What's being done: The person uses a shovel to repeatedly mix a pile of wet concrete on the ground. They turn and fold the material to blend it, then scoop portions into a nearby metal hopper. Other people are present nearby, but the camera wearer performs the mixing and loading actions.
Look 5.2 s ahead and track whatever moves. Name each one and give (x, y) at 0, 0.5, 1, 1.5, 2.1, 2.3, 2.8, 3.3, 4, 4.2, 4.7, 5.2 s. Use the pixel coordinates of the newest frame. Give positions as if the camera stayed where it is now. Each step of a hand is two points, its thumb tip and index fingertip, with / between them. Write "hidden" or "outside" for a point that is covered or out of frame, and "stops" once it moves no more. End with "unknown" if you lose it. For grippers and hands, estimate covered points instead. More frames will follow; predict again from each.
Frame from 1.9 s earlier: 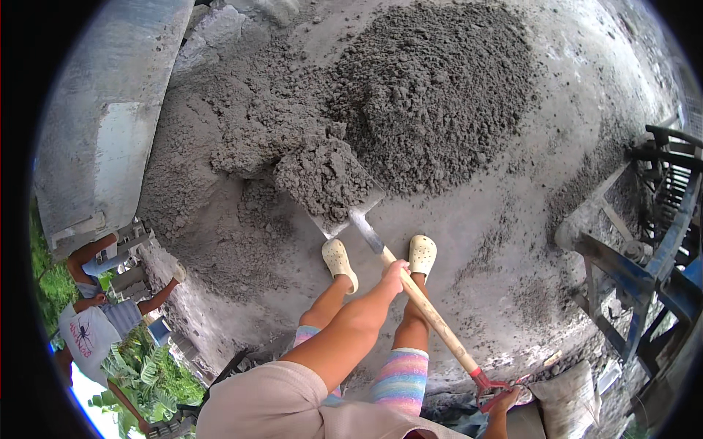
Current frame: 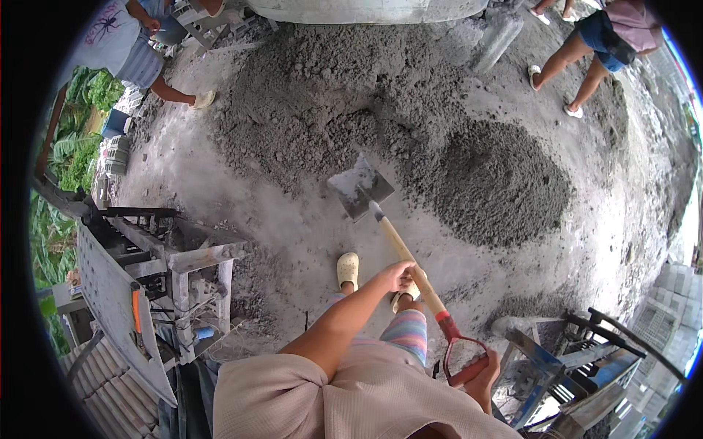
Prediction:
wooden shovel with red D-grip: (404, 257) (402, 231) (399, 170) (377, 167) (363, 206) (363, 211) (355, 234) (378, 244) (448, 222) (450, 218) (412, 276) (397, 342)
left hand: (414, 263)/(413, 270) (317, 303)/(320, 307) (317, 240)/(318, 244) (303, 171)/(304, 173) (348, 183)/(347, 194) (350, 178)/(348, 183) (345, 201)/(341, 204) (380, 208)/(375, 211) (461, 221)/(455, 216) (471, 217)/(461, 206) (420, 282)/(416, 284) (409, 351)/(407, 352)
right hand: (493, 350)/(483, 353) (459, 285)/(454, 294) (470, 194)/(468, 200) (458, 222)/(449, 231) (452, 285)/(443, 290) (440, 295)/(428, 298) (425, 325)/(410, 326) (419, 363)/(408, 361) (382, 342)/(375, 338) (385, 342)/(378, 342) (461, 407)/(448, 405) outside

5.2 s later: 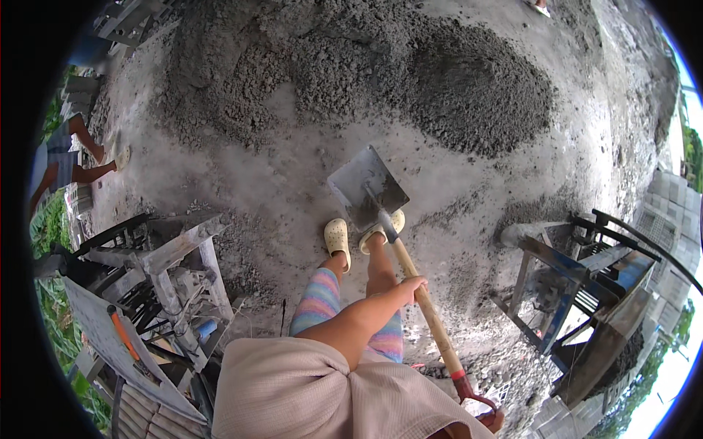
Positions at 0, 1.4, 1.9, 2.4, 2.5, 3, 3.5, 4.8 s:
wooden shovel with red D-grip: (411, 274) (390, 193) (406, 147) (399, 132) (401, 128) (368, 153) (377, 154) (462, 127)
left hand: (426, 281)/(424, 284) (270, 258)/(269, 254) (279, 181)/(277, 177) (281, 171)/(278, 166) (259, 183)/(258, 180) (350, 121)/(344, 126) (365, 115)/(363, 119) (482, 120)/(471, 114)
right hand: (507, 409)/(493, 410) (441, 281)/(423, 287) (469, 229)/(456, 233) (464, 220)/(446, 215) (470, 221)/(447, 212) (456, 257)/(441, 257) (461, 253)/(449, 252) (411, 298)/(410, 309)

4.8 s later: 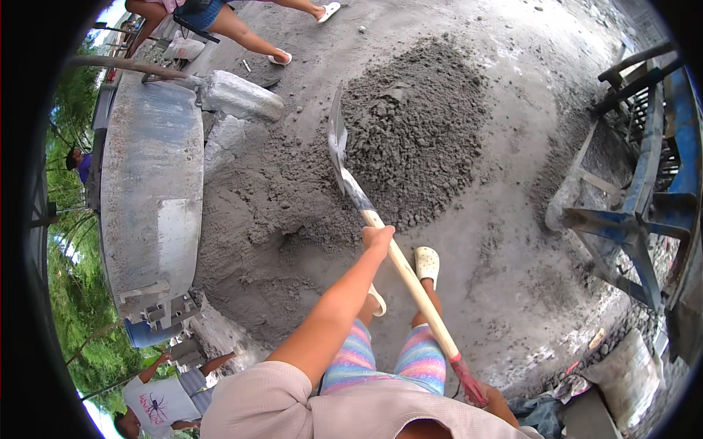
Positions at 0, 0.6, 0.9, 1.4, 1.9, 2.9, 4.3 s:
wooden shovel with red D-grip: (390, 247) (361, 297) (329, 384) (318, 399) (328, 395) (353, 395) (297, 354)
left hand: (392, 229)/(382, 233) (334, 265)/(338, 269) (280, 290)/(289, 297) (318, 357)/(327, 356) (339, 360)/(346, 357) (390, 391)/(393, 389) (285, 380)/(287, 379)
right hand: (466, 382)/(467, 392) (579, 367)/(561, 369) outside outside outside (417, 409)/(419, 411) (345, 353)/(351, 356)

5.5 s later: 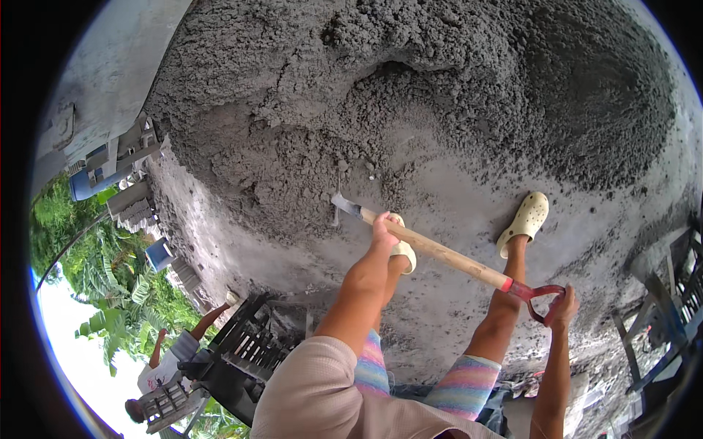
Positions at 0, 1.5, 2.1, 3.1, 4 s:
wooden shovel with red D-grip: (434, 249) (619, 212) (511, 315) hidden outside
left hand: (387, 210)/(386, 217) (656, 242)/(638, 226) (516, 275)/(511, 283) (515, 438)/(501, 433) (552, 366)/(538, 378)
right hand: (571, 284)/(561, 295) (563, 388)/(561, 382) outside/(591, 435) unknown

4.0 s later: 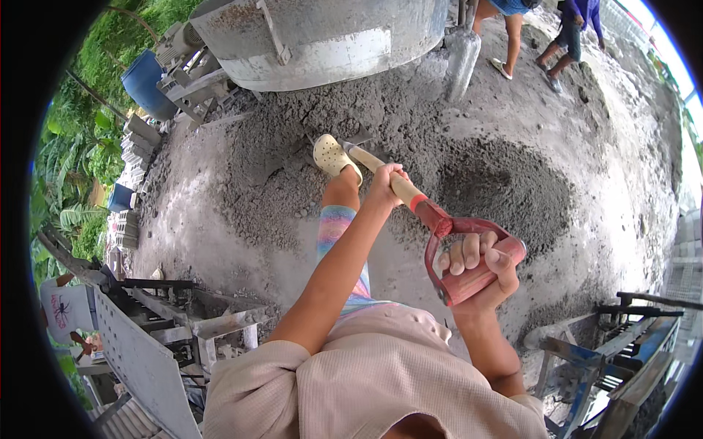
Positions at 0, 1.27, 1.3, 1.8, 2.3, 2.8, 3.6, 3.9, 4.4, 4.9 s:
wooden shovel with red D-grip: (402, 189) (382, 212) (385, 214) (393, 208) (401, 228) (399, 224) (388, 227) (401, 226) (454, 263) (485, 258)
left hand: (399, 160)/(398, 167) (391, 198)/(388, 205) (388, 200)/(386, 207) (399, 203)/(398, 210) (375, 237)/(374, 246) (359, 202)/(359, 211) (377, 193)/(373, 197) (393, 200)/(389, 203) (452, 235)/(448, 236) (501, 248)/(493, 245)
right hand: (497, 255)/(489, 259) (444, 298)/(440, 298) (444, 301)/(439, 300) (450, 279)/(449, 277) (464, 304)/(466, 303) (473, 318)/(478, 318) (496, 340)/(478, 342) (512, 334)/(495, 338) (513, 396)/(498, 394) (456, 404)/(450, 405)

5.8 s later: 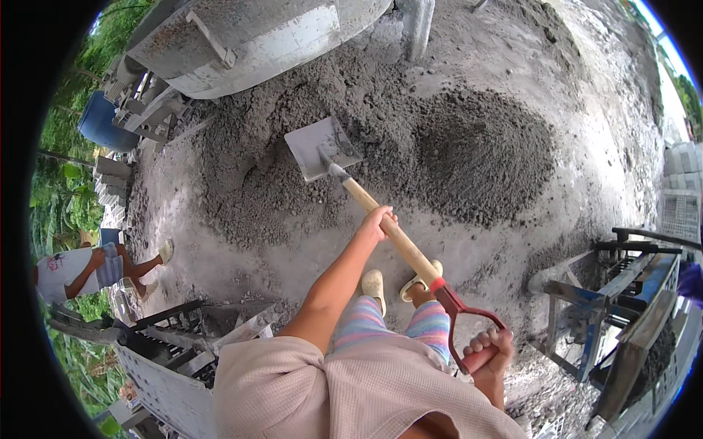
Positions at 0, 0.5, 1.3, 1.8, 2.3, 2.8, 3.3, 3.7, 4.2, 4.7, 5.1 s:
wooden shovel with red D-grip: (390, 228) (358, 214) (314, 148) (331, 172) (326, 172) (328, 170) (336, 178) (353, 187) (347, 185) (350, 179) (356, 201)
left hand: (391, 208)/(388, 211) (346, 169)/(356, 177) (325, 127)/(324, 134) (342, 157)/(340, 167) (333, 160)/(335, 166) (344, 162)/(345, 169) (350, 172)/(354, 178) (385, 199)/(385, 208) (322, 225)/(325, 231) (350, 162)/(349, 169) (348, 172)/(348, 178)
right hand: (497, 334)/(493, 338) (415, 259)/(412, 268) (347, 150)/(344, 159) (379, 221)/(377, 226) (365, 210)/(362, 213) (379, 223)/(372, 212) (392, 235)/(388, 228) (435, 254)/(432, 254) (424, 243)/(423, 243) (452, 267)/(441, 276) (461, 281)/(446, 287)

